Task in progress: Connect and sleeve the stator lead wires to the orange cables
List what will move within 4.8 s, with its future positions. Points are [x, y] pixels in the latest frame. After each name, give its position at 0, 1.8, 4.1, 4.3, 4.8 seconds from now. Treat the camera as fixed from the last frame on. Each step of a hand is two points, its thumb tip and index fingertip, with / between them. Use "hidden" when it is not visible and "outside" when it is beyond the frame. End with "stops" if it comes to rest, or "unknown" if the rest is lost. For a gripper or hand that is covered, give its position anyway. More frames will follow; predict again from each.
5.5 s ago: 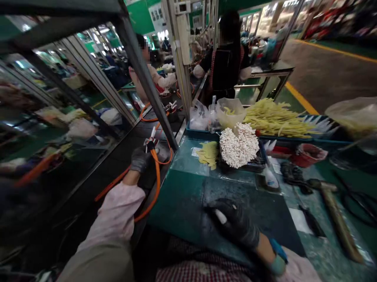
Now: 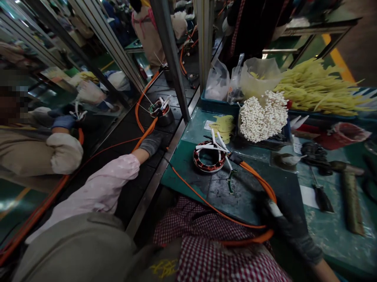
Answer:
stator with white sleeved leads and orange cable: [209, 157] [209, 160] [206, 162] [206, 163] [203, 163]
right hand: [265, 199]/[261, 197] [234, 190]/[237, 179] [240, 151]/[226, 147] [239, 151]/[224, 148] [198, 172]/[194, 167]

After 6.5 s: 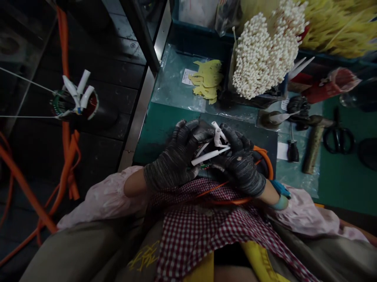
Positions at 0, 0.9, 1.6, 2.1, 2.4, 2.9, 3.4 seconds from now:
stator with white sleeved leads and orange cable: [209, 149] [215, 146] [189, 133] [187, 126] [183, 129] [185, 129] [186, 130]
white cable tie: hidden hidden hidden hidden hidden outside [201, 159]
left hand: [196, 163]/[211, 134] [215, 157]/[214, 128] [191, 146]/[192, 110] [181, 146]/[190, 146] [166, 150]/[186, 147] [191, 150]/[188, 145] [192, 148]/[188, 145]
right hand: [208, 157]/[209, 136] [219, 155]/[215, 146] [195, 144]/[188, 135] [223, 120]/[219, 116] [246, 103]/[253, 98] [294, 102]/[296, 105] [219, 176]/[206, 172]

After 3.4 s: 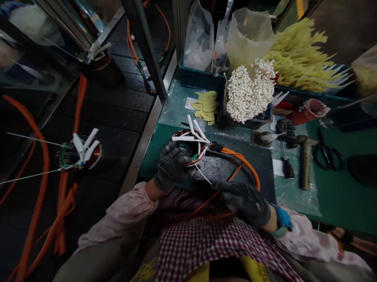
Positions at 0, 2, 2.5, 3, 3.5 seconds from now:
white cable tie: [203, 174] [191, 163] hidden hidden hidden
left hand: [194, 164]/[190, 161] [194, 162]/[194, 162] [186, 162]/[190, 162] [166, 160]/[180, 162] [181, 162]/[182, 163]
right hand: [220, 190]/[208, 186] [200, 176]/[194, 178] [195, 131]/[193, 122] [189, 143]/[186, 126] [259, 109]/[262, 105]

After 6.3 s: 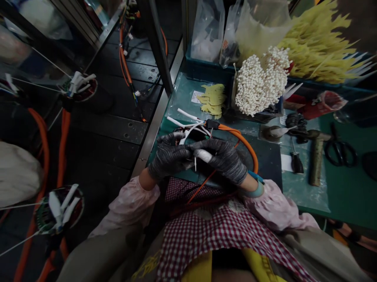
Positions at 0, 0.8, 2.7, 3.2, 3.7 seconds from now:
stator with white sleeved leads and orange cable: [195, 143] [196, 142] [195, 141] [200, 151] [207, 165]
small glue squeeze bottle: [277, 132] [277, 132] hidden [214, 183] [217, 182]
white cable tie: hidden hidden [209, 138] [216, 154] [225, 175]
white cable tie: [196, 163] [196, 161] [189, 157] [199, 174] [212, 197]
left hand: [193, 159]/[190, 155] [194, 159]/[191, 155] [193, 135]/[191, 124] unknown

